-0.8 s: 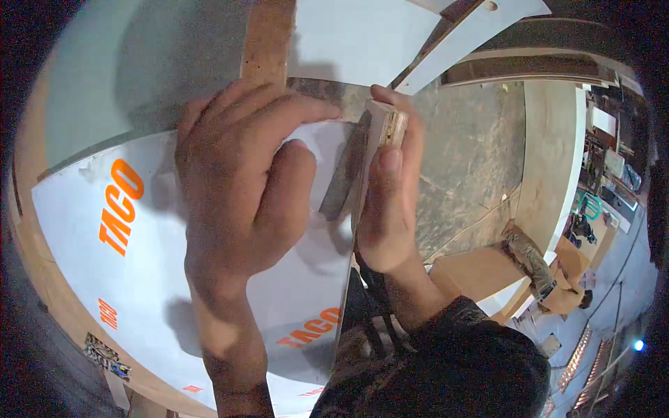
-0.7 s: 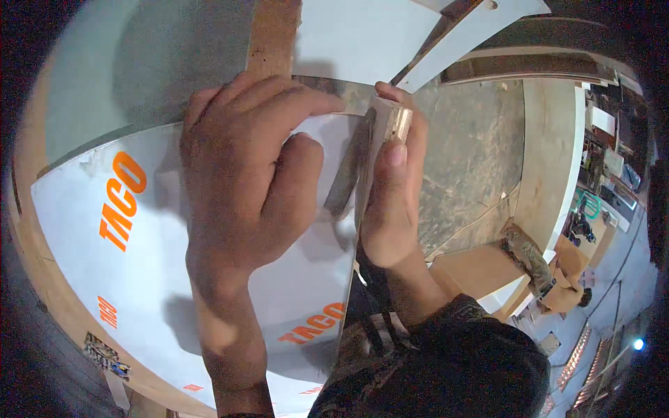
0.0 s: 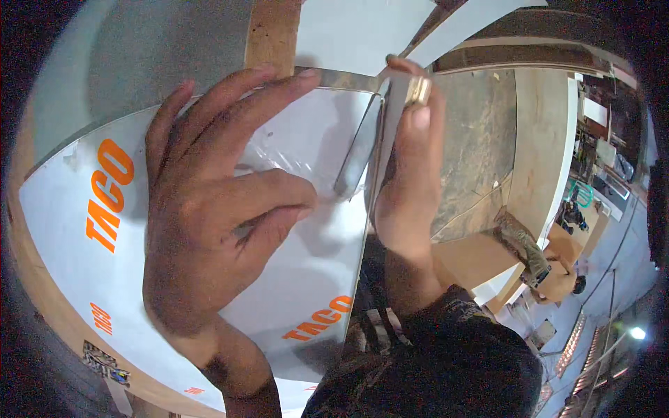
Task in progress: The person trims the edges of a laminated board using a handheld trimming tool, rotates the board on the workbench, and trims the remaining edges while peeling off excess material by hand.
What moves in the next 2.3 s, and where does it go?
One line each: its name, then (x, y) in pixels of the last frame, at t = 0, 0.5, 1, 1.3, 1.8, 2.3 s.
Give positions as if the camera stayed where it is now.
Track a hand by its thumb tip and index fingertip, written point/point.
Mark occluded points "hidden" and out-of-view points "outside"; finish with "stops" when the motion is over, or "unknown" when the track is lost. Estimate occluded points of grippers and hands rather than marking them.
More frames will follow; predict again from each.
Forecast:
wooden edge trimmer with metal blade: (385, 134) (385, 120) (382, 120) (385, 119) (383, 129) (373, 144)
clear plastic film strip: (293, 169) (298, 172) (317, 173) (321, 183) (326, 155) (316, 142)
left hand: (279, 212)/(277, 192) (280, 214)/(282, 198) (279, 195)/(289, 180) (274, 200)/(284, 183) (282, 132)/(280, 116) (297, 101)/(277, 86)
right hand: (427, 101)/(389, 61) (430, 73)/(386, 54) (427, 66)/(382, 58) (424, 60)/(381, 56) (424, 83)/(384, 64) (419, 110)/(386, 65)

